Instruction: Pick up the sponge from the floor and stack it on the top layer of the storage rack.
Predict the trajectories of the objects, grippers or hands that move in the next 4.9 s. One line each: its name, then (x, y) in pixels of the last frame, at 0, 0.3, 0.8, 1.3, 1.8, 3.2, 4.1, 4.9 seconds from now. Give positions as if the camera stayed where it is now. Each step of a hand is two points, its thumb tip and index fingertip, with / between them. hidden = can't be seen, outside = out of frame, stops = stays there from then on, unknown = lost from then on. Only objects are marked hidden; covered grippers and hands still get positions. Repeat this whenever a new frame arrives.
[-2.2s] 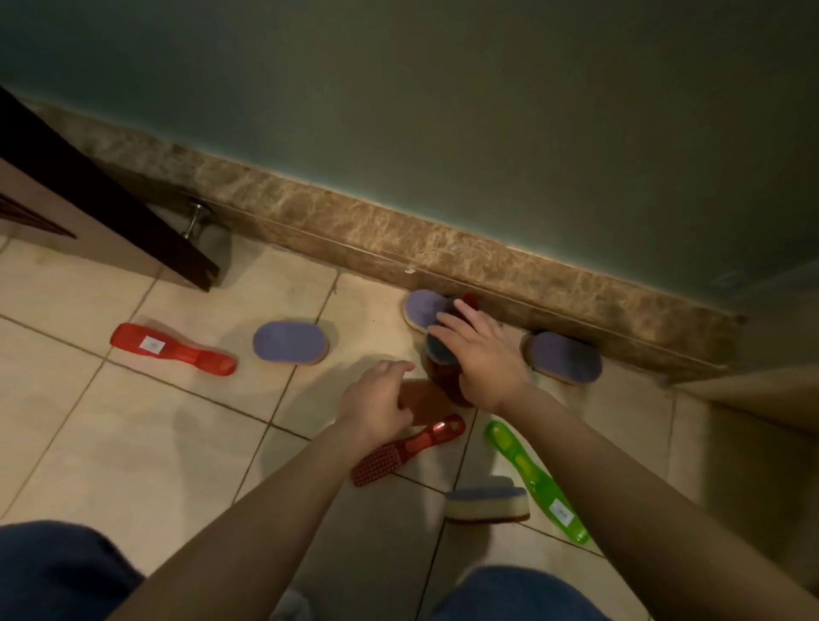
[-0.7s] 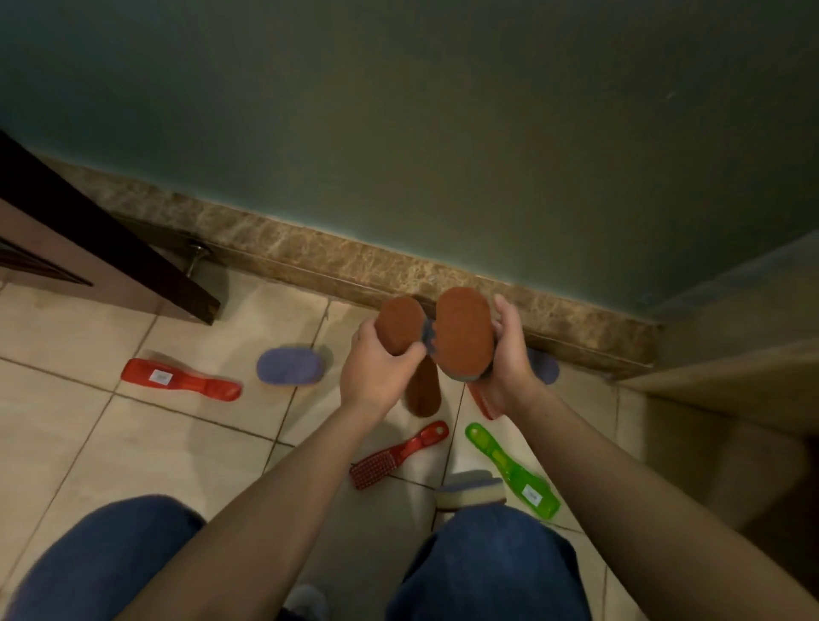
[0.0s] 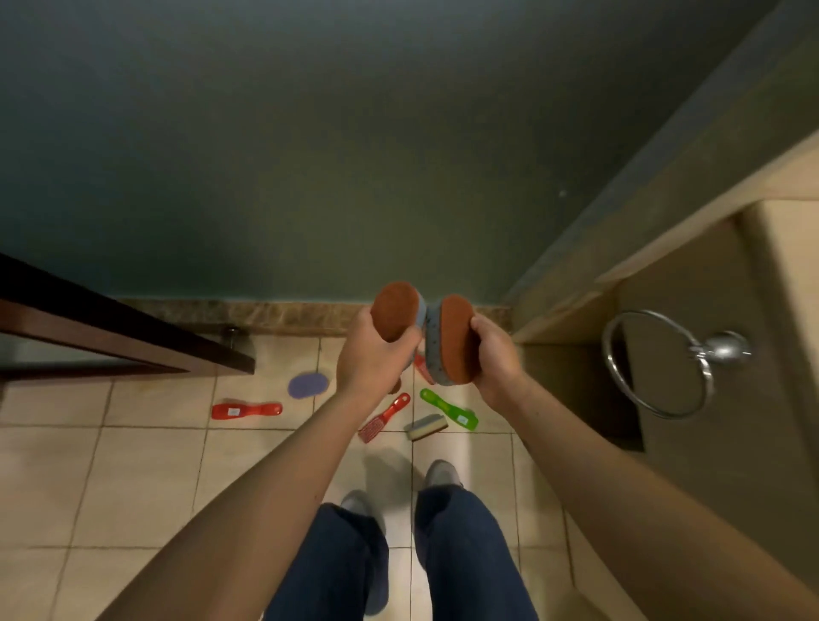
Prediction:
blue oval sponge with brown pad: (398, 314) (461, 279) (780, 342) hidden hidden hidden hidden hidden
blue oval sponge with brown pad: (452, 339) (519, 340) outside hidden hidden hidden hidden hidden
left hand: (419, 326)/(397, 313) (492, 306)/(452, 286) outside/(707, 299) unknown
right hand: (475, 319)/(454, 315) (533, 286)/(505, 311) outside unknown

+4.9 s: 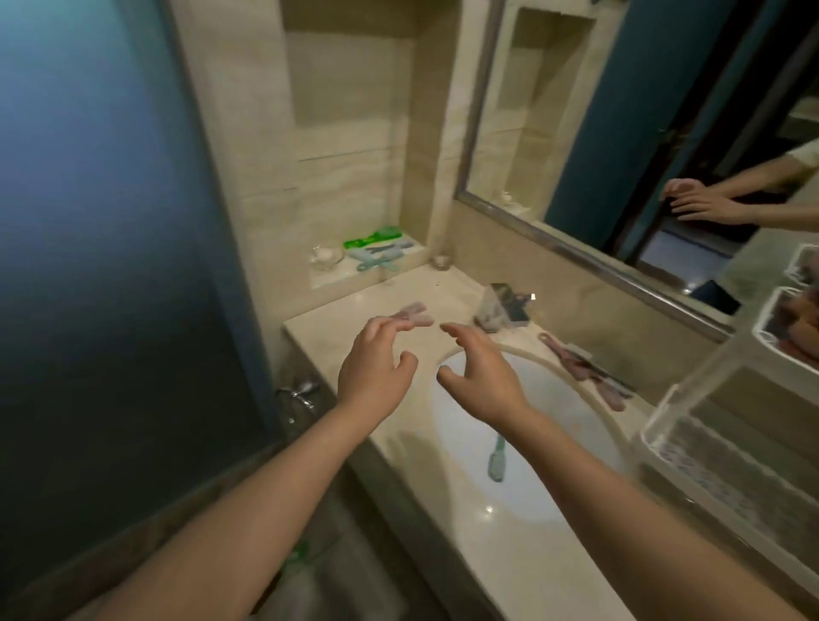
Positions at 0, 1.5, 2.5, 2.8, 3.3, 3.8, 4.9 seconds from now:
blue oval sponge with brown pad: hidden hidden (203, 560) (205, 561) (218, 555) (210, 534) (160, 416)
pink sponge with purple and brown faces: hidden (193, 481) (251, 502) (253, 502) (255, 510) (229, 522) (198, 419)
left hand: (404, 353)/(413, 325) (168, 518)/(169, 502) (222, 557)/(200, 553) (222, 563)/(190, 557) (229, 562)/(194, 559) (214, 538)/(205, 542) (150, 410)/(144, 407)
right hand: (442, 368)/(440, 324) (201, 493)/(204, 472) (247, 522)/(244, 505) (252, 524)/(248, 499) (257, 518)/(256, 501) (227, 511)/(226, 525) (184, 406)/(206, 392)

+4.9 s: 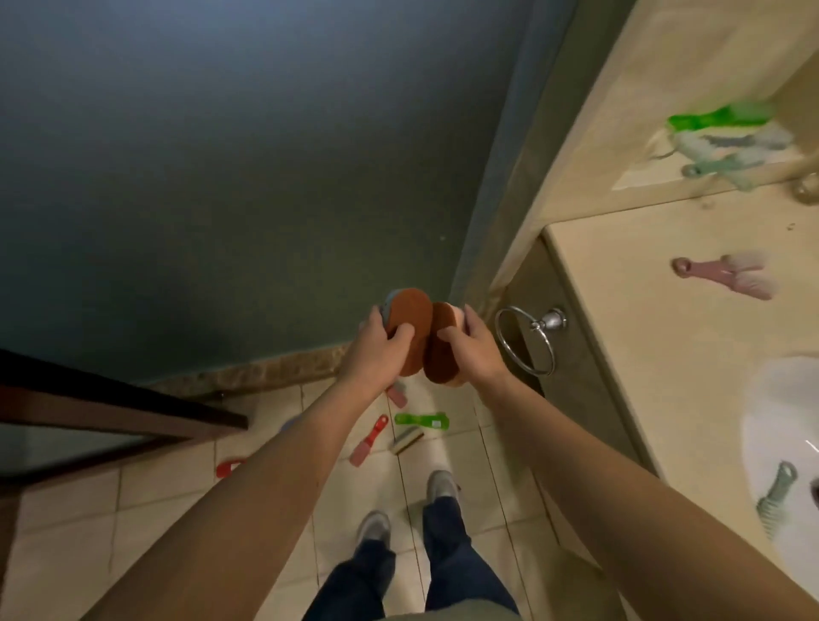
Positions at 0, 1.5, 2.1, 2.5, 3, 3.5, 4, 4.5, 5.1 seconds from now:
blue oval sponge with brown pad: (408, 325) outside hidden hidden hidden hidden hidden hidden hidden
left hand: (406, 322)/(389, 305) outside unknown

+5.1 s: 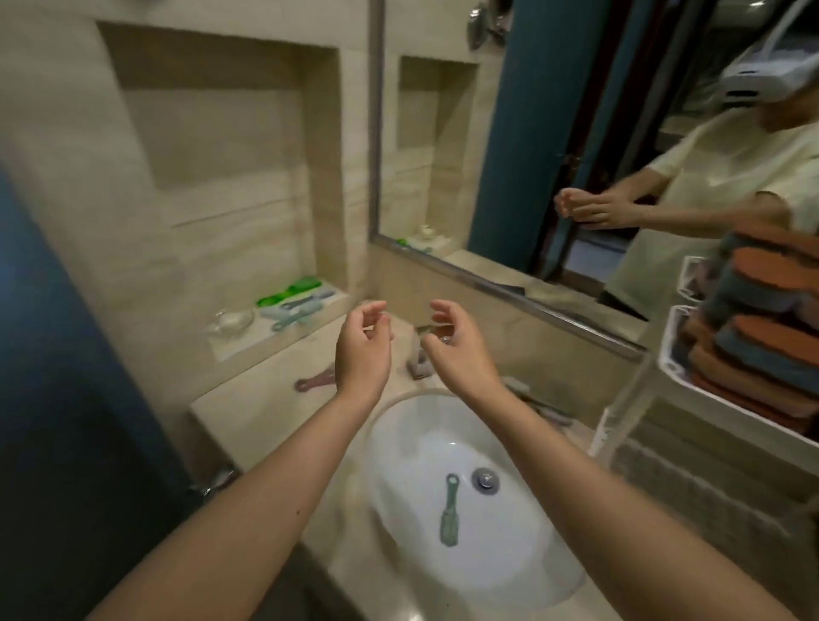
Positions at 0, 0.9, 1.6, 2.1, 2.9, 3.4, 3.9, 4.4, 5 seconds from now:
left hand: (381, 319)/(385, 305) outside outside outside outside outside outside outside outside
right hand: (425, 337)/(428, 302) outside outside outside outside outside outside outside outside

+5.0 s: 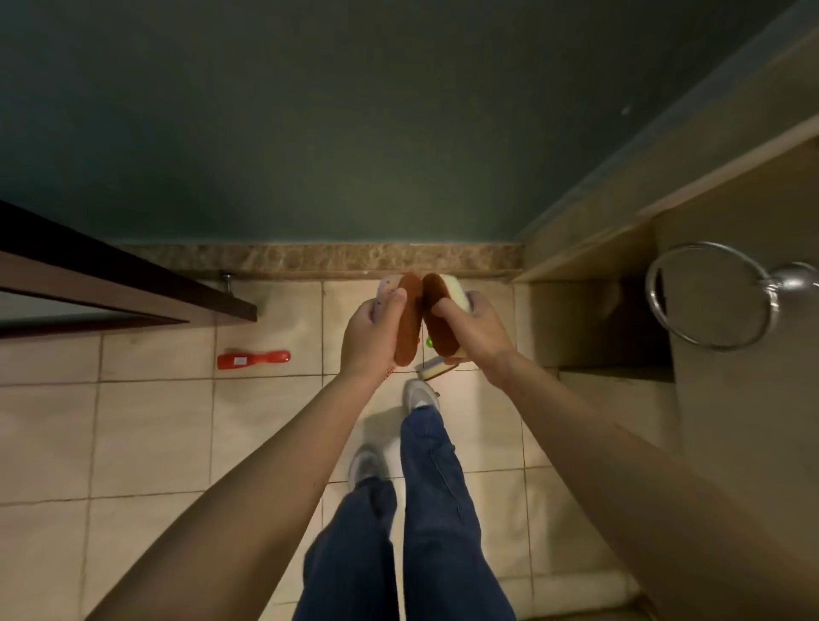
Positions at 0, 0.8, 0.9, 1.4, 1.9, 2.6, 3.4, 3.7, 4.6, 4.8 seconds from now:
pink sponge with purple and brown faces: (403, 316) (798, 465) outside outside hidden hidden hidden hidden hidden hidden
yellow sponge with purple and brown faces: (444, 312) outside outside hidden hidden hidden hidden hidden hidden hidden
left hand: (400, 287)/(401, 306) outside/(748, 395) outside unknown
right hand: (435, 302)/(449, 296) outside outside outside unknown

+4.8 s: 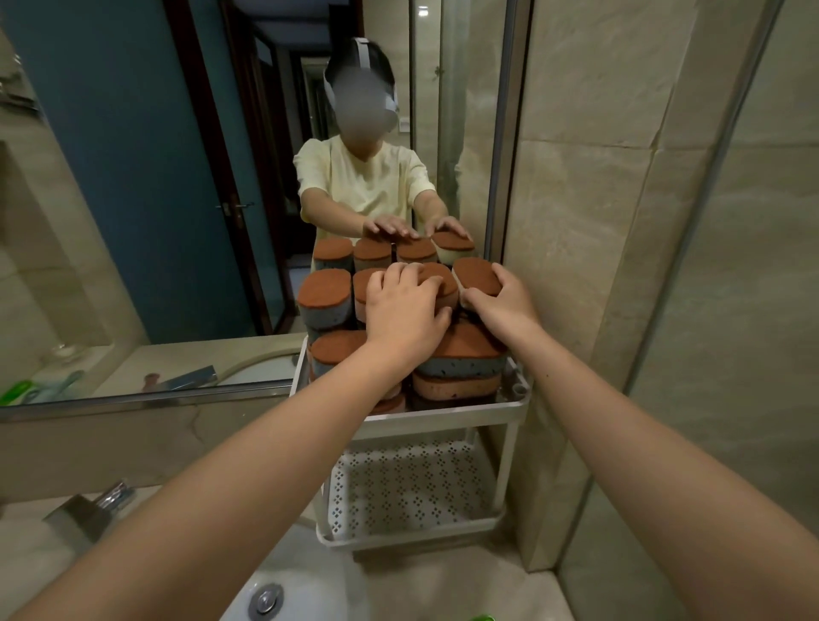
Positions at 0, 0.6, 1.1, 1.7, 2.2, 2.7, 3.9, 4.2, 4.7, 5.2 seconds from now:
yellow sponge with purple and brown faces: (477, 282) (474, 287) (451, 333) hidden hidden hidden hidden hidden hidden hidden
left hand: (448, 302)/(437, 276) (415, 296)/(418, 276) (198, 407)/(203, 360) outside unknown
right hand: (462, 287)/(491, 261) (469, 283)/(493, 254) (317, 333)/(311, 293) outside unknown

